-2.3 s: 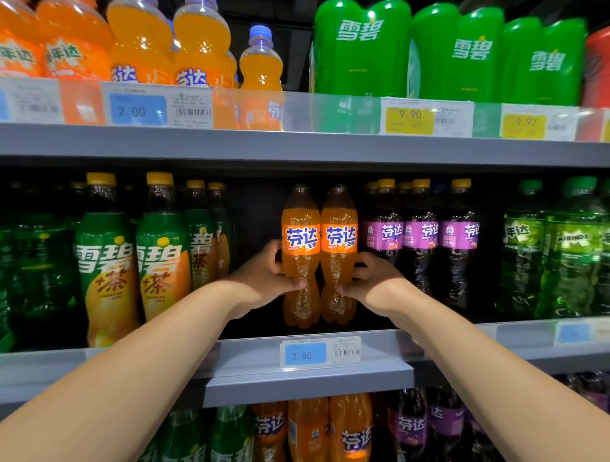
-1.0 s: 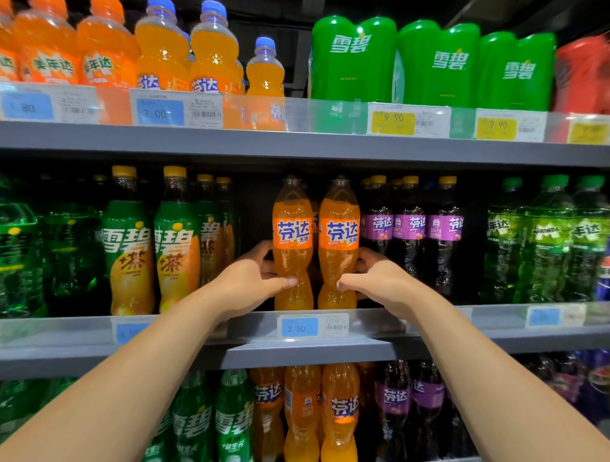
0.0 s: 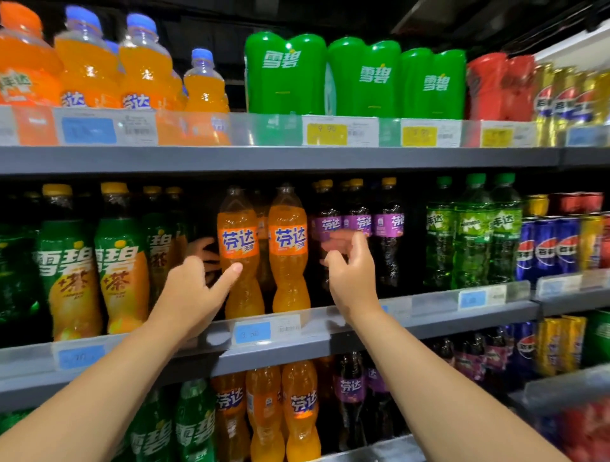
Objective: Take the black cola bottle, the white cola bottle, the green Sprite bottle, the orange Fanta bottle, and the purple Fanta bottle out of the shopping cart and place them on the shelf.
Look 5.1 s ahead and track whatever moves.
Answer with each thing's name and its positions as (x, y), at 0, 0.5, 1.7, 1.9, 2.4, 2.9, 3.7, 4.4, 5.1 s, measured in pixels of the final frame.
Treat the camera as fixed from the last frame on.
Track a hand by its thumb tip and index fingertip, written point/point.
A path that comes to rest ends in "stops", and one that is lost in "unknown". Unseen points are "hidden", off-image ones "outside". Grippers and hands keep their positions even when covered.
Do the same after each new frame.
purple Fanta bottle: (356, 232) (356, 232) (356, 232) (356, 232) (356, 232) (356, 232) (357, 236) (363, 238) (373, 241)
purple Fanta bottle: (389, 233) (389, 233) (388, 234) (394, 236) (411, 235) (429, 232) stops
left hand: (239, 264)/(214, 273) (374, 268)/(359, 232) (341, 261)/(321, 253) (340, 265)/(325, 269) (335, 267)/(323, 264) (357, 268)/(340, 242) (378, 277)/(371, 252) (367, 269)/(360, 247) (360, 267)/(349, 243)
right hand: (330, 252)/(328, 243) (396, 258)/(409, 238) (390, 264)/(399, 236) (395, 264)/(406, 236) (416, 264)/(421, 242) (423, 261)/(432, 234) (351, 206)/(352, 190) (356, 205)/(355, 187) (366, 214)/(365, 188)

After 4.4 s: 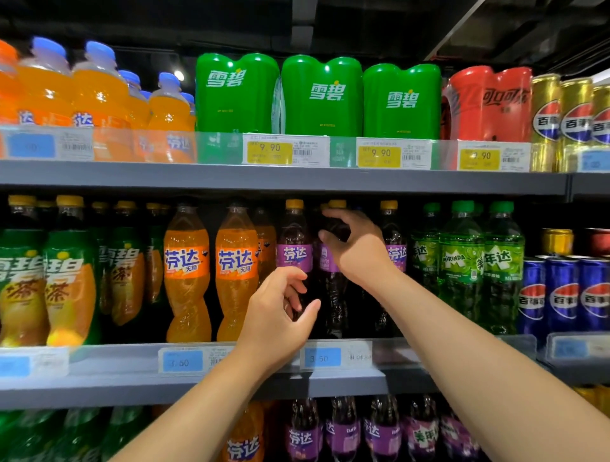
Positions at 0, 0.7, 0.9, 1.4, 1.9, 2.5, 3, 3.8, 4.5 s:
purple Fanta bottle: (295, 266) (295, 266) (295, 266) (295, 268) (300, 271) (306, 272) stops
left hand: (320, 303)/(310, 277) (314, 300)/(301, 271) (312, 302)/(299, 267) (313, 295)/(281, 275) (312, 300)/(286, 292) (318, 309)/(292, 290) (315, 306)/(288, 282) (305, 307)/(269, 275) (487, 307)/(446, 256)
right hand: (322, 230)/(324, 210) (327, 240)/(330, 212) (341, 248)/(350, 213) (381, 299)/(409, 277) (373, 306)/(402, 298) (371, 313)/(394, 303) (375, 313)/(401, 297) (402, 320)/(423, 307) (511, 288)/(551, 258)

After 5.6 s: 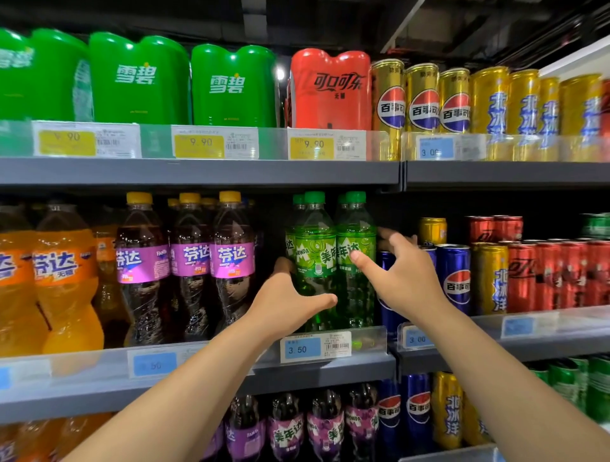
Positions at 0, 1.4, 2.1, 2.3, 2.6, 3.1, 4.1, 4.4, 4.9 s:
left hand: (338, 296)/(293, 264) (322, 309)/(284, 274) (282, 359)/(269, 315) (225, 423)/(220, 382) (137, 381)/(132, 348) (15, 351)/(15, 320) (16, 314)/outside (11, 319)/(2, 289) outside
right hand: (352, 250)/(367, 242) (340, 305)/(363, 287) (366, 329)/(377, 312) (349, 379)/(354, 362) (262, 378)/(270, 351) (102, 352)/(119, 314) (51, 317)/(87, 303) (42, 319)/(83, 309) (41, 329)/(88, 303)

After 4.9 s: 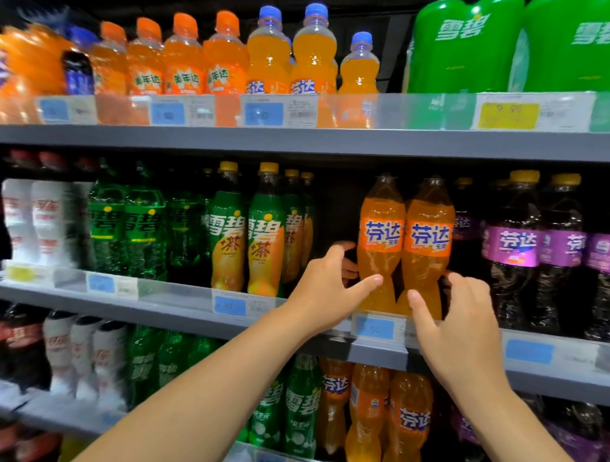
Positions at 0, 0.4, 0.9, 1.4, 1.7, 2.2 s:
left hand: (375, 276)/(354, 244) (236, 248)/(224, 232) (235, 255)/(220, 246) (231, 256)/(226, 230) (230, 256)/(230, 235) (232, 258)/(226, 237)
right hand: (416, 293)/(445, 276) (310, 304)/(310, 288) (249, 260)/(286, 246) (258, 268)/(268, 251) (251, 267)/(273, 249) (253, 267)/(274, 246)

